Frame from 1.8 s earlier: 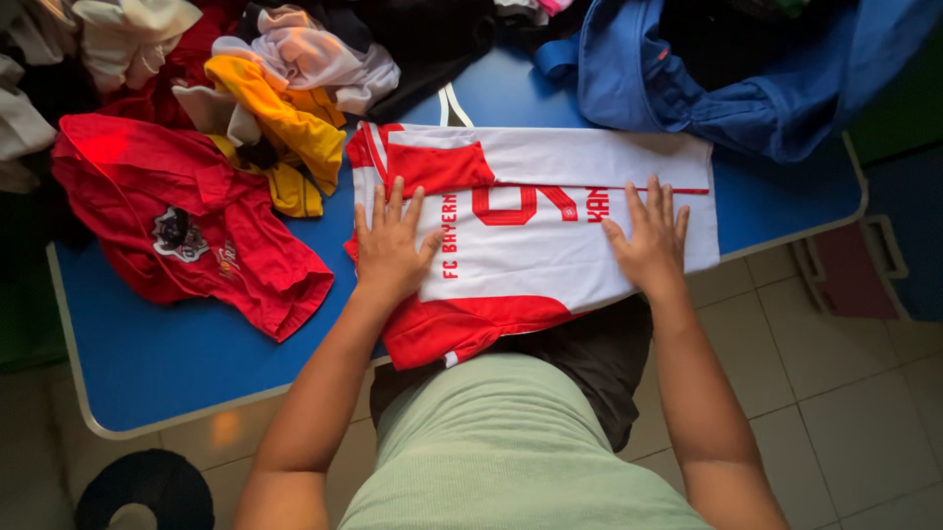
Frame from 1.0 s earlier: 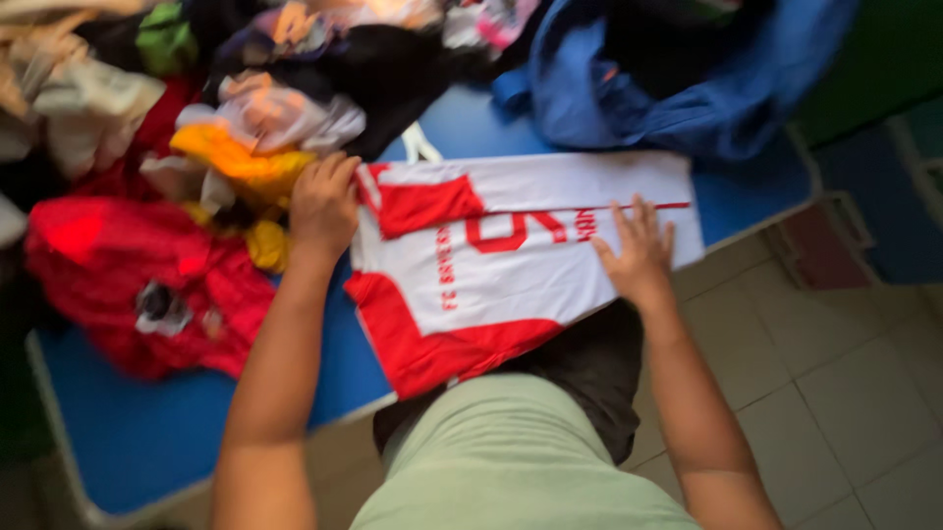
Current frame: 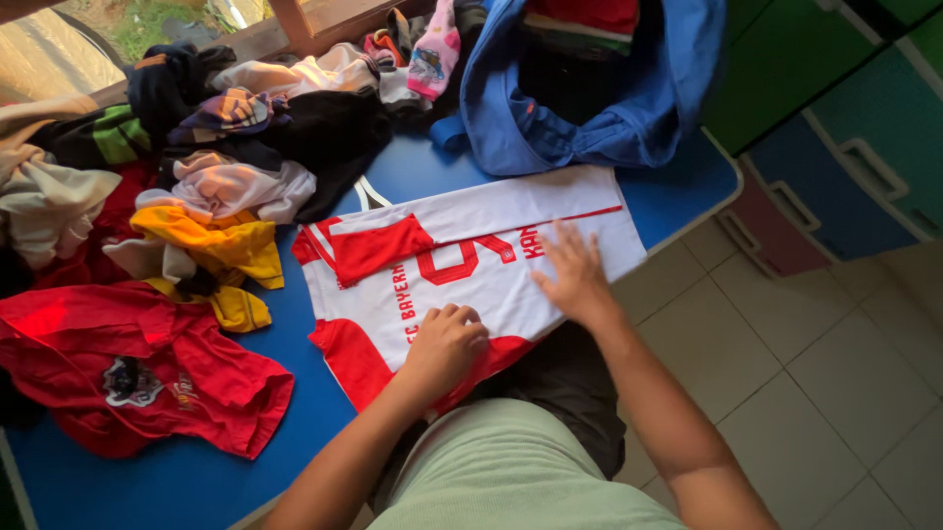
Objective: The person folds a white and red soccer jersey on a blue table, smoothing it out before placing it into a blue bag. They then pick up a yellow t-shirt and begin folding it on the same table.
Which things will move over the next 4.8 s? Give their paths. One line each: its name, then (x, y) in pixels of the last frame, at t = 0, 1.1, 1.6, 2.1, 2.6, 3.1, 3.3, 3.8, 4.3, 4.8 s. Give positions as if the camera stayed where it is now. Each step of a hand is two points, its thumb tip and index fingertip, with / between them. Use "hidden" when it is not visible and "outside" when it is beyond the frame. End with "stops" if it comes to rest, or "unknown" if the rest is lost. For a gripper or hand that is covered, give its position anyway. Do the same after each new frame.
white and red soccer jersey: (460, 275) (458, 269) (461, 266) (465, 264) (469, 264) (472, 275) (466, 272) (464, 275) (467, 273) (471, 250)
left hand: (481, 345)/(482, 336) (482, 309)/(472, 307) (479, 294)/(469, 296) (481, 298)/(472, 300) (497, 310)/(486, 275) (499, 348)/(490, 298) (477, 398)/(480, 347) (405, 402)/(410, 379) (392, 370)/(397, 355) (357, 259)/(363, 261)
right hand: (531, 275)/(540, 237) (522, 329)/(515, 305) (527, 330)/(536, 309) (568, 303)/(565, 292) (601, 289)/(598, 282) (619, 290)/(613, 282) (631, 294)/(623, 284) (644, 284)/(633, 281) (652, 282)/(642, 283) (628, 234)/(622, 226)

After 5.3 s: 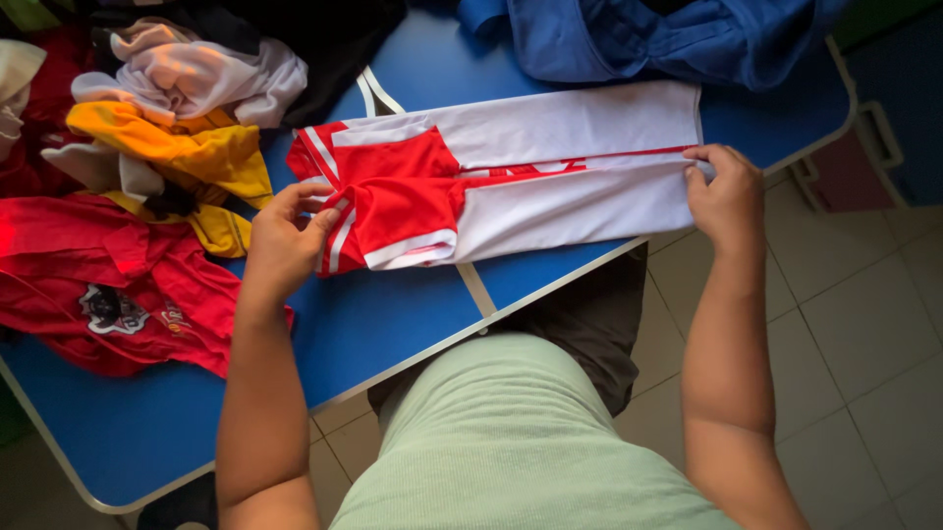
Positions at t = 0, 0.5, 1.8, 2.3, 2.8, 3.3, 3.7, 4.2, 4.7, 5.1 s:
white and red soccer jersey: (498, 174) (497, 174) (485, 162) (482, 162) (481, 165) (483, 168) (484, 169) (475, 159) (467, 167) (475, 181)
left hand: (338, 212)/(333, 191) (339, 246)/(326, 218) (321, 178)/(310, 167) (340, 236)/(325, 240) (338, 259)/(325, 242) (337, 266)/(324, 248) (430, 260)/(422, 233) (456, 228)/(453, 186) (469, 243)/(468, 201) (465, 197)/(465, 185)
right hand: (691, 168)/(690, 154) (583, 200)/(598, 157) (480, 150)/(485, 134) (572, 185)/(581, 154) (456, 262)/(443, 242) (504, 246)/(499, 237) (655, 190)/(663, 170) (630, 174)/(644, 147) (665, 147)/(684, 124) (653, 138)/(668, 116)

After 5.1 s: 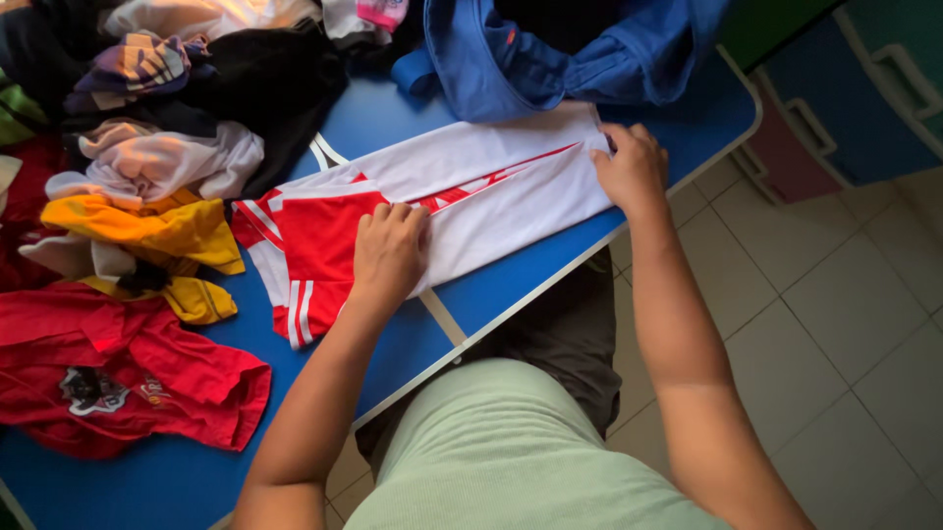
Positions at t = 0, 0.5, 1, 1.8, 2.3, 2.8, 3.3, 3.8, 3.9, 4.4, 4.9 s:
left hand: (426, 227)/(424, 216) (420, 229)/(419, 224) (427, 226)/(423, 215) (468, 266)/(465, 223) (476, 270)/(457, 221) (368, 289)/(346, 249) (341, 272)/(317, 243) (319, 253)/(316, 232) (313, 279)/(315, 266) (317, 307)/(318, 289) (305, 282)/(313, 269)
right hand: (594, 151)/(603, 129) (621, 151)/(635, 146) (618, 172)/(629, 154) (559, 195)/(573, 159) (563, 203)/(600, 158) (518, 200)/(527, 164) (381, 192)/(374, 168) (400, 265)/(386, 264) (404, 275)/(391, 274) (416, 290)/(397, 283) (407, 293)/(396, 286)

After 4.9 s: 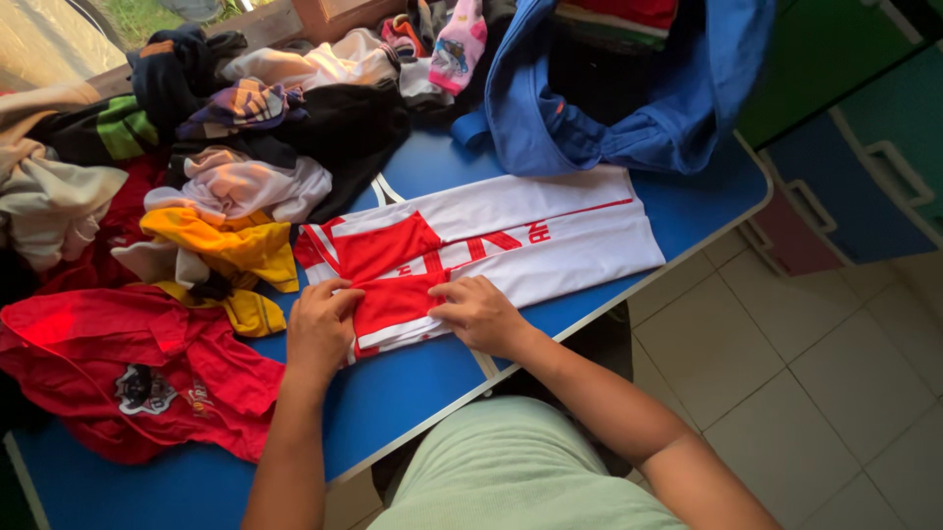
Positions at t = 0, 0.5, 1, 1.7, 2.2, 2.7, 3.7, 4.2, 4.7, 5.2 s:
white and red soccer jersey: (479, 250) (480, 253) (480, 253) (480, 253) (475, 262) (476, 269) (470, 259) (471, 262) stops
left hand: (351, 304)/(360, 292) (372, 295)/(363, 266) (431, 288)/(404, 243) (430, 296)/(404, 251) (456, 284)/(440, 243) (450, 276)/(444, 245) (448, 269)/(447, 257) (461, 272)/(456, 270) (514, 310)/(514, 270) (546, 324)/(547, 278)
right hand: (445, 324)/(436, 315) (452, 305)/(440, 287) (446, 287)/(455, 239) (470, 285)/(482, 238) (625, 233)/(634, 207) (623, 225)/(623, 212) (634, 232)/(633, 223) (637, 230)/(638, 225) (617, 227)/(633, 213) (628, 219)/(642, 217)

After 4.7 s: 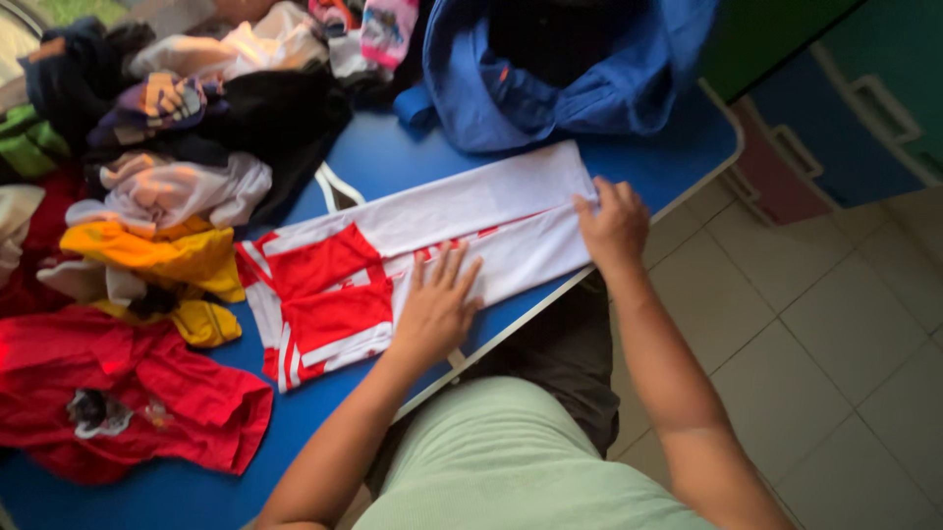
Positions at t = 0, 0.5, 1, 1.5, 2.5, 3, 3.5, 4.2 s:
white and red soccer jersey: (423, 259) (430, 260) (411, 274) (397, 276) (440, 227) (426, 245) (422, 241) (413, 238)
left hand: (477, 299)/(474, 258) (511, 310)/(508, 263) (462, 297)/(448, 250) (412, 295)/(387, 253) (458, 236)/(448, 199) (481, 306)/(465, 276) (451, 310)/(441, 277) (430, 295)/(412, 287)
right hand: (578, 201)/(593, 185) (589, 192)/(604, 188) (513, 211)/(522, 200) (430, 267)/(420, 247) (510, 275)/(523, 242) (524, 227)/(505, 200) (514, 238)/(500, 220) (518, 249)/(509, 241)

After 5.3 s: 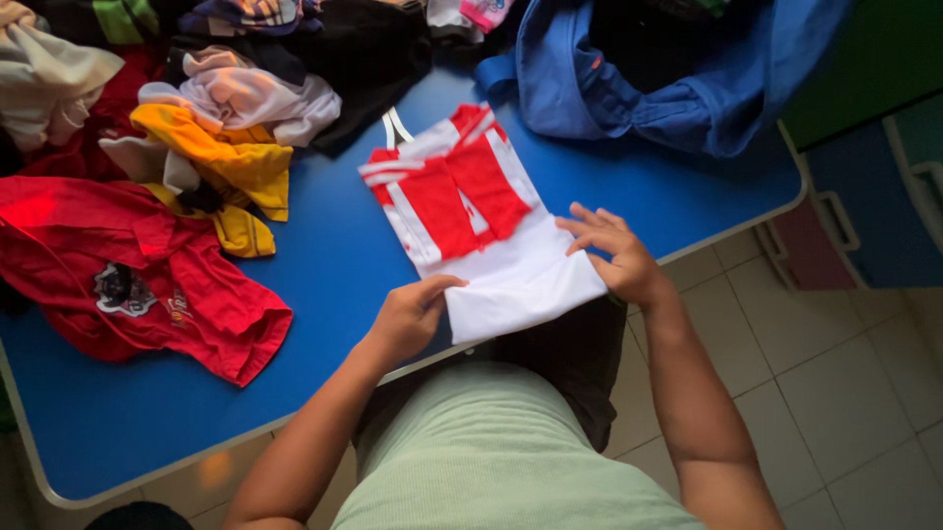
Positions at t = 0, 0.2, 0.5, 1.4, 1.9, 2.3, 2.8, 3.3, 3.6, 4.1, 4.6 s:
white and red soccer jersey: (479, 228) (477, 237) (457, 228) (458, 230) (460, 232) (466, 245) (470, 235) (469, 233) (470, 222) (470, 219) (468, 209)
left hand: (444, 297)/(456, 283) (417, 272)/(431, 265) (400, 241)/(405, 240) (409, 258)/(399, 263) (408, 253)/(392, 267) (404, 229)/(389, 238) (397, 198)/(386, 203) (402, 193)/(394, 186) (399, 176)/(394, 173) (407, 178)/(395, 168) (451, 230)/(438, 189)
right hand: (583, 256)/(572, 255) (567, 233)/(557, 228) (509, 202)/(509, 185) (517, 235)/(532, 234) (524, 237)/(534, 233) (514, 214)/(527, 214) (523, 188)/(531, 188) (529, 185)/(532, 179) (532, 170)/(535, 167) (532, 172)/(540, 164) (460, 222)/(464, 177)

